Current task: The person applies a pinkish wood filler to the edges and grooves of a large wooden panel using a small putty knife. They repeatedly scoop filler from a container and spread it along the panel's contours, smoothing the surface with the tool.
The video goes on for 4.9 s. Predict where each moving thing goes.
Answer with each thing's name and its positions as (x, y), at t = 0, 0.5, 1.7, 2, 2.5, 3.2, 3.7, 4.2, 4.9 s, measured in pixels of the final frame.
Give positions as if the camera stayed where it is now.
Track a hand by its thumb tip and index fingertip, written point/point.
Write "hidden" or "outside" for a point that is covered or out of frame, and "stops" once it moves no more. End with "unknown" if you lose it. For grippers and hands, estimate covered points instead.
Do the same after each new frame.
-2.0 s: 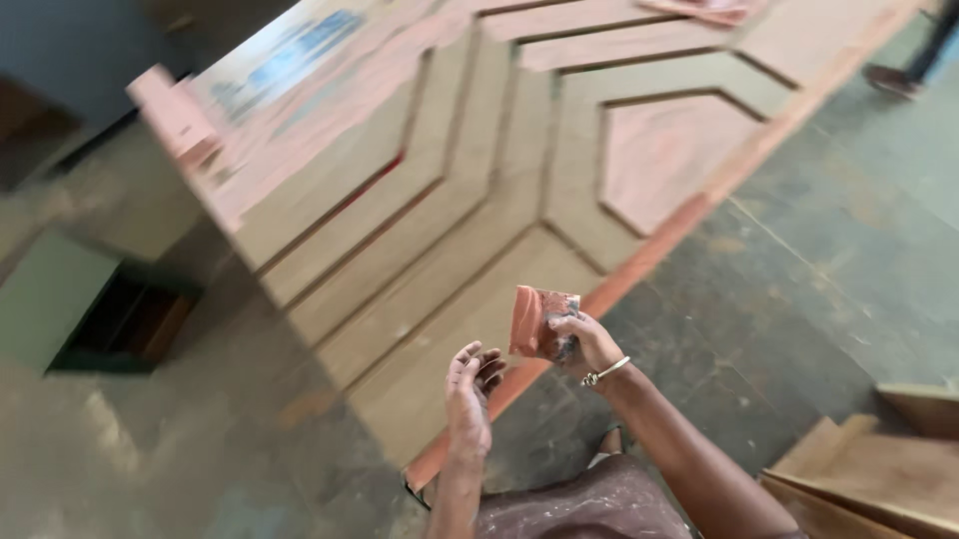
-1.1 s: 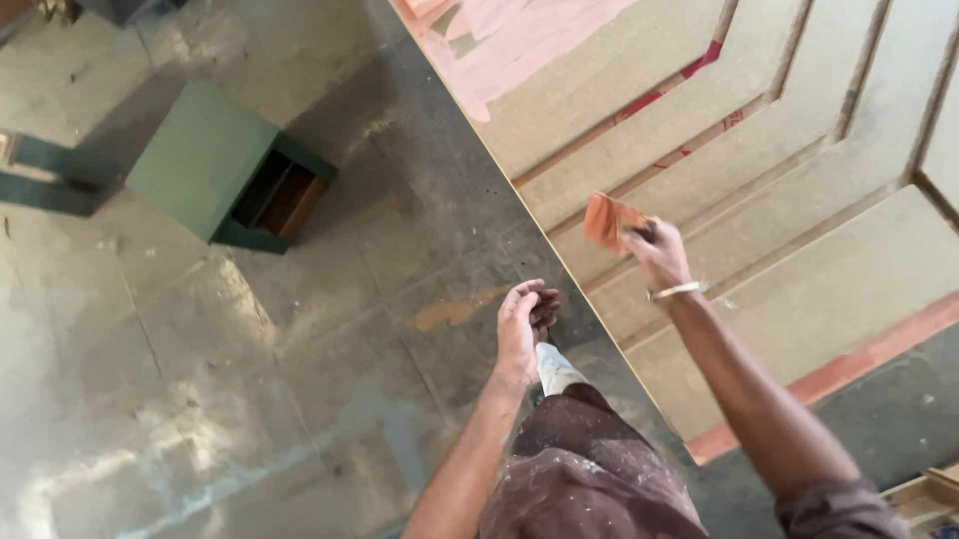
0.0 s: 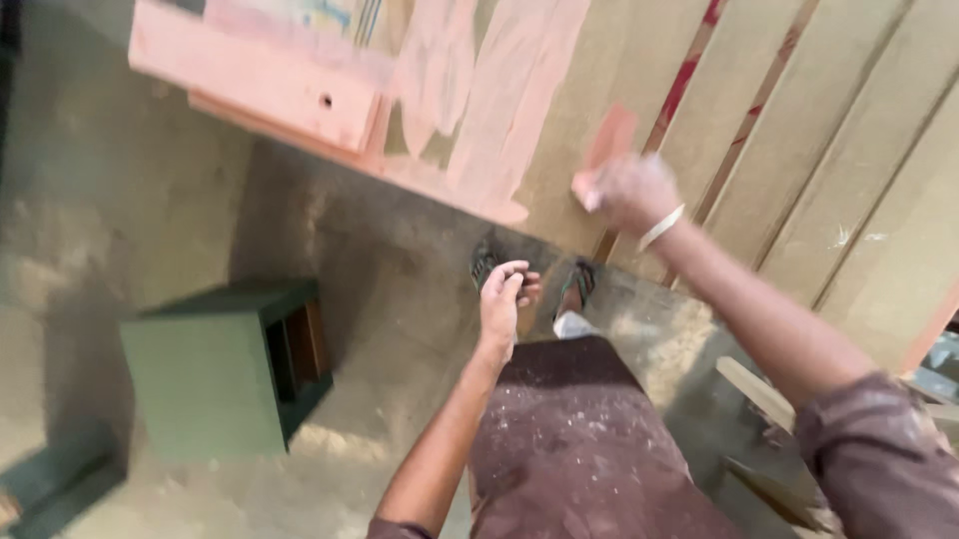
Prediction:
flat metal putty knife: (593, 187) (600, 276) (779, 324) (865, 370) (866, 382) (872, 388) (881, 374) (875, 379) (884, 400)
left hand: (521, 279)/(530, 268) (543, 258)/(550, 247) (917, 353)/(945, 367) (905, 350)/(924, 364) (923, 357)/(931, 365) stops
right hand: (610, 197)/(614, 199) (607, 290)/(605, 276) (782, 332)/(790, 326) (835, 372)/(875, 376) (846, 379)/(886, 387) (867, 382)/(888, 392) (856, 377)/(894, 381) (859, 378)/(897, 378) (868, 389)/(905, 404)

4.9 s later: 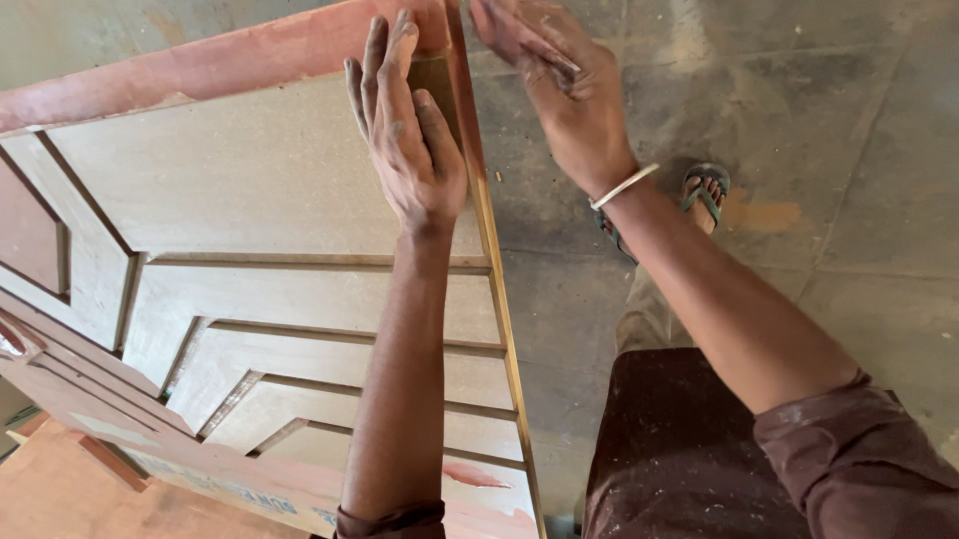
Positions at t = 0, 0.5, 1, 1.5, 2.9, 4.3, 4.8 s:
flat metal putty knife: (521, 36) (509, 51) (524, 144) (503, 126) (558, 244) (584, 404) (434, 531)
left hand: (411, 87)/(406, 24) (409, 93)/(409, 30) (398, 98)/(392, 43) (396, 97)/(408, 76) (414, 176)/(392, 134) (498, 410)/(522, 386) (390, 522)/(381, 510)
right hand: (519, 70)/(500, 10) (510, 62)/(480, 17) (529, 166)/(505, 126) (522, 148)/(490, 113) (554, 261)/(540, 241) (606, 393)/(593, 405) outside/(426, 528)

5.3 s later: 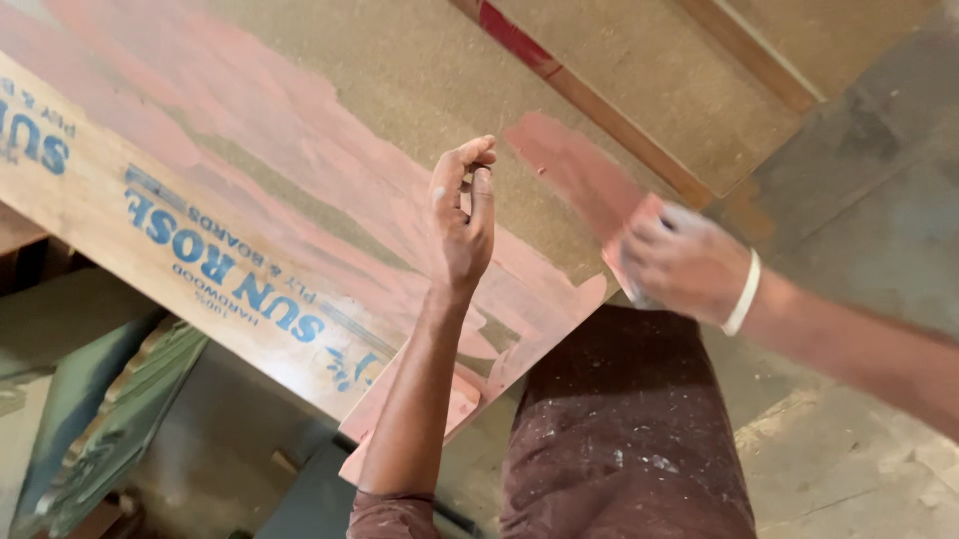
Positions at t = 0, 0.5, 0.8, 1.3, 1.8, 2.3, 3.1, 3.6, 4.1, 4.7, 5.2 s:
flat metal putty knife: (635, 252) outside outside outside outside outside outside (902, 93) (911, 63) (910, 72) (894, 86)
left hand: (484, 169)/(493, 142) (851, 17)/outside outside outside outside outside outside outside outside outside outside
right hand: (645, 255)/(634, 237) outside outside outside outside outside outside (894, 111)/(928, 57) (895, 89)/(940, 35) (892, 98)/(932, 41) (881, 110)/(905, 61)

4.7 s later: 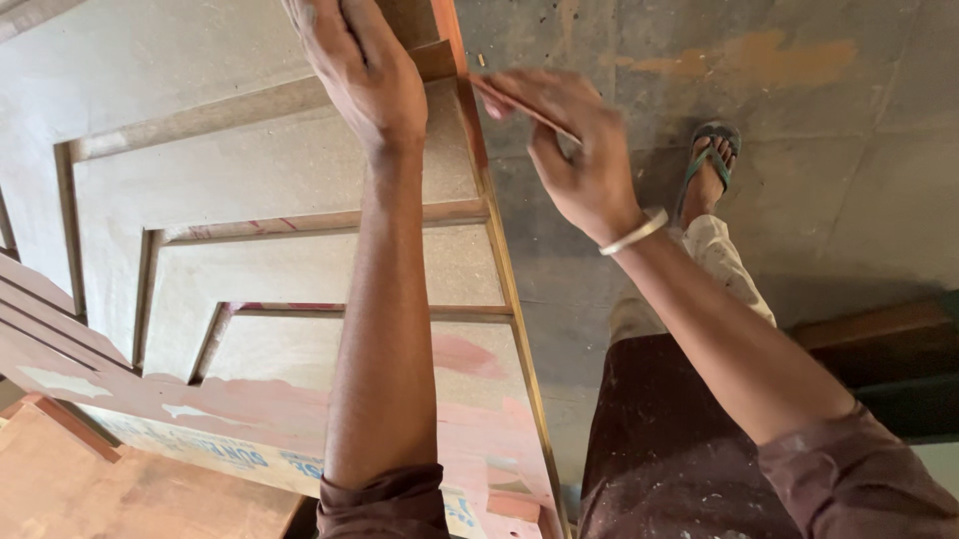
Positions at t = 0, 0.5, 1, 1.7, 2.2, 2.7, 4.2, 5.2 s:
flat metal putty knife: (524, 108) (523, 133) (546, 181) (515, 201) (519, 231) (527, 234) (568, 312) (585, 341)
left hand: outside outside (359, 16)/outside (416, 199)/(395, 139) (413, 187)/(386, 144) (407, 180)/(384, 151) (409, 200)/(401, 181) (484, 353)/(484, 316)
right hand: (548, 124)/(499, 88) (545, 147)/(497, 121) (552, 191)/(522, 166) (538, 220)/(501, 198) (547, 243)/(513, 215) (551, 252)/(515, 228) (567, 316)/(546, 301) (590, 350)/(570, 332)

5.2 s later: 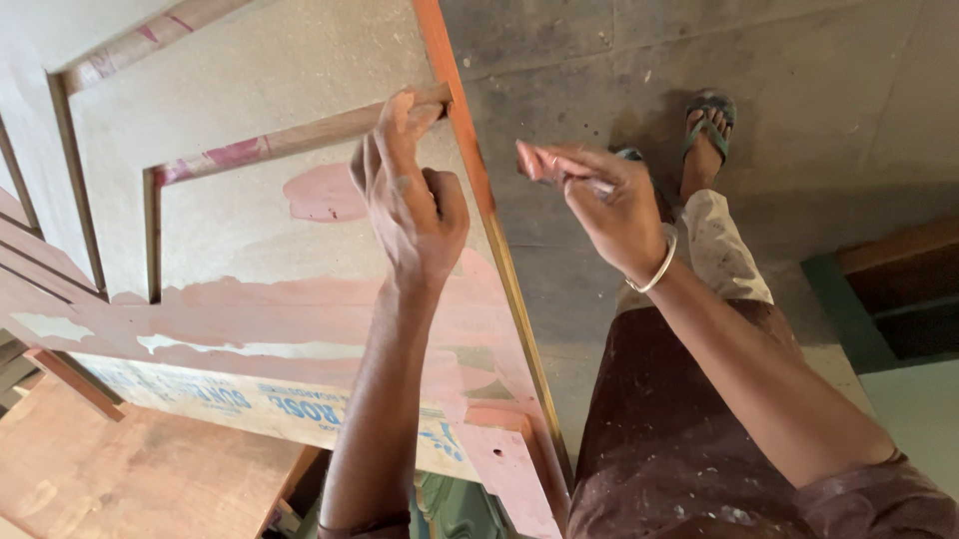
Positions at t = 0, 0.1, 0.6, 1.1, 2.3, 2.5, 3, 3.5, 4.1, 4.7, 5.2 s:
flat metal putty knife: (557, 168) (563, 160) (591, 174) (518, 140) (509, 206) (544, 314) (549, 261) (554, 366) (541, 247) (575, 342) (555, 309)
left hand: (422, 171)/(407, 91) (428, 170)/(403, 88) (483, 213)/(469, 149) (420, 247)/(391, 202) (427, 184)/(396, 127) (428, 189)/(397, 131) (418, 174)/(382, 139) (407, 171)/(372, 148) (484, 358)/(474, 322) (510, 399)/(497, 364) (517, 414)/(505, 383)
right hand: (566, 184)/(537, 153) (576, 179)/(550, 148) (619, 153)/(581, 138) (518, 153)/(498, 136) (528, 223)/(494, 201) (560, 301)/(523, 282) (563, 276)/(532, 241) (565, 352)/(536, 346) (559, 267)/(533, 244) (571, 366)/(556, 351) (571, 327)/(549, 309)

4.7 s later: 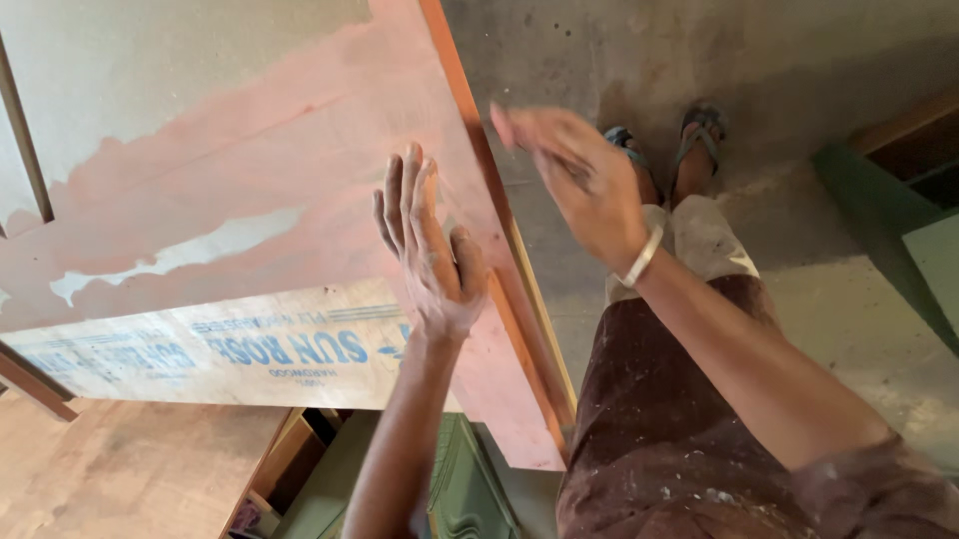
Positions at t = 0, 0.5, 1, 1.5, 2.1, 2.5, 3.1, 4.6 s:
flat metal putty knife: (536, 144) (508, 112) (565, 270) (534, 218) (587, 320) (581, 310) (599, 411) (607, 368)
left hand: (457, 228)/(429, 165) (471, 258)/(447, 203) (468, 258)/(447, 198) (465, 262)/(449, 205) (482, 309)/(468, 272) (517, 359)/(499, 322) (512, 358)/(498, 324) (509, 355)/(497, 318)
right hand: (537, 187)/(513, 158) (534, 142)/(500, 111) (576, 286)/(548, 261) (561, 236)/(536, 213) (585, 344)/(574, 320) (586, 330)/(566, 307) (603, 407)/(585, 394) (617, 370)/(603, 359)

